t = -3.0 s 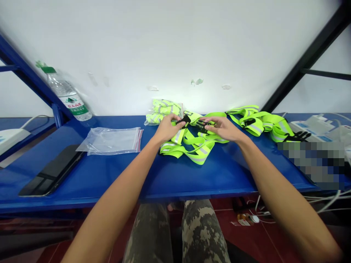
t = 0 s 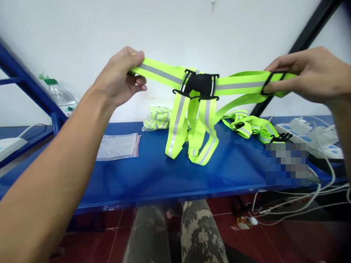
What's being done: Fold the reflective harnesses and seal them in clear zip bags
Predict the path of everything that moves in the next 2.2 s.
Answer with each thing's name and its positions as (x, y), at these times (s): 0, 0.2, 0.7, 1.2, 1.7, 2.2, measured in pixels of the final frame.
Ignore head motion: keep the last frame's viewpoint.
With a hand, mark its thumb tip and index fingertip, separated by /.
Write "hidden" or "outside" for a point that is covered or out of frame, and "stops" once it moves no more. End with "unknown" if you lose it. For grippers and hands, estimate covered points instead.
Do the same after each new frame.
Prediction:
neon yellow reflective harness: (196, 110) (202, 119) (195, 125) (194, 131) (189, 128) (191, 132)
left hand: (147, 60)/(139, 68) (162, 81)/(159, 75) (157, 130)/(159, 132) (189, 146)/(187, 139) (184, 145)/(180, 138) (186, 145)/(179, 148)
right hand: (258, 87)/(260, 81) (250, 87)/(256, 85) (233, 136)/(230, 133) (204, 150)/(201, 142) (206, 136)/(198, 129) (195, 134)/(192, 135)

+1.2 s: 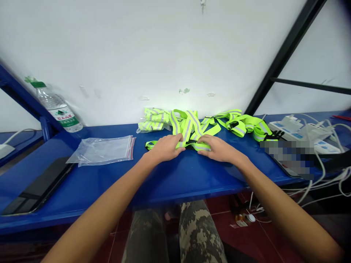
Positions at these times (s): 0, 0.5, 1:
left hand: (184, 147)/(182, 140) (179, 146)/(176, 139) (181, 146)/(174, 149)
right hand: (199, 151)/(196, 143) (201, 137)/(193, 130) (189, 135)/(187, 136)

